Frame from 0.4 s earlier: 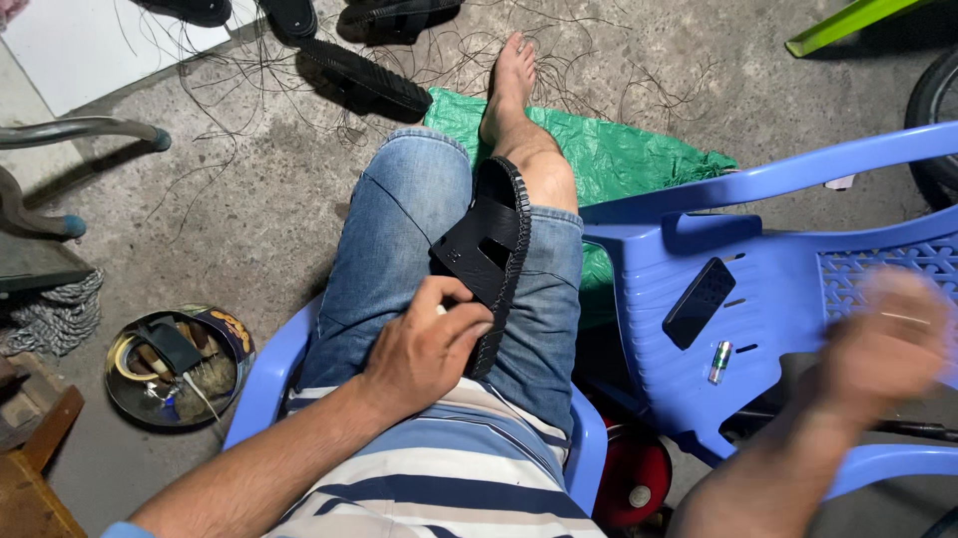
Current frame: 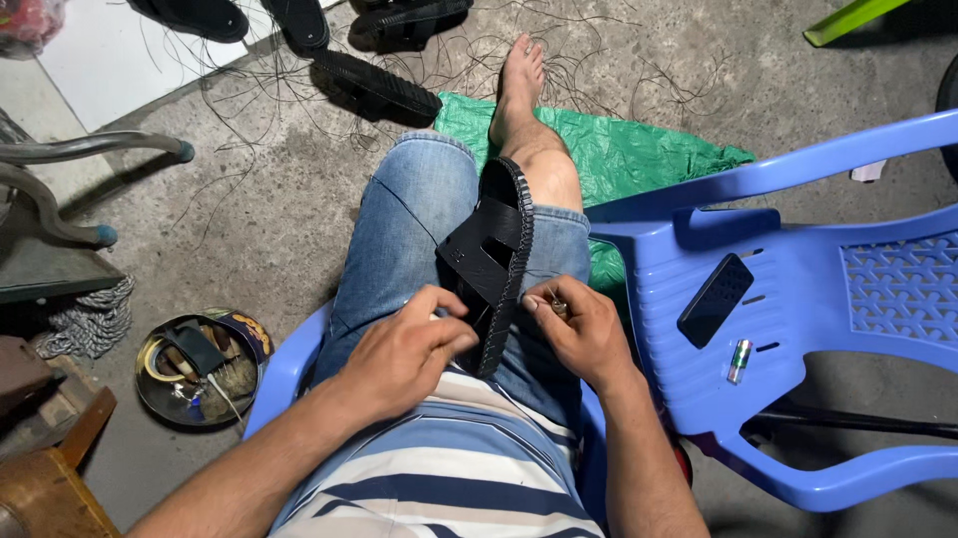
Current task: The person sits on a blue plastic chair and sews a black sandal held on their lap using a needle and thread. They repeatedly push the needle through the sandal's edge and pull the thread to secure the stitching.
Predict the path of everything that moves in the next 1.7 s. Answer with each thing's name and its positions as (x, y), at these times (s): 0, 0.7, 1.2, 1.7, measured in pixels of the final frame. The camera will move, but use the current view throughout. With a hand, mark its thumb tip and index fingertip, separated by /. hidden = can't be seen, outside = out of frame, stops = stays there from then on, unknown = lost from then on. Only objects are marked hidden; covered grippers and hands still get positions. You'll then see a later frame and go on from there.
white thread spool: (437, 315) (379, 294) (337, 279) (465, 329)
left hand: (464, 346)/(472, 350) (477, 317)/(481, 300) (405, 318)/(410, 284) (492, 322)/(490, 299)
right hand: (528, 306)/(529, 300) (528, 308)/(529, 306) (549, 327)/(522, 299) (536, 317)/(512, 296)

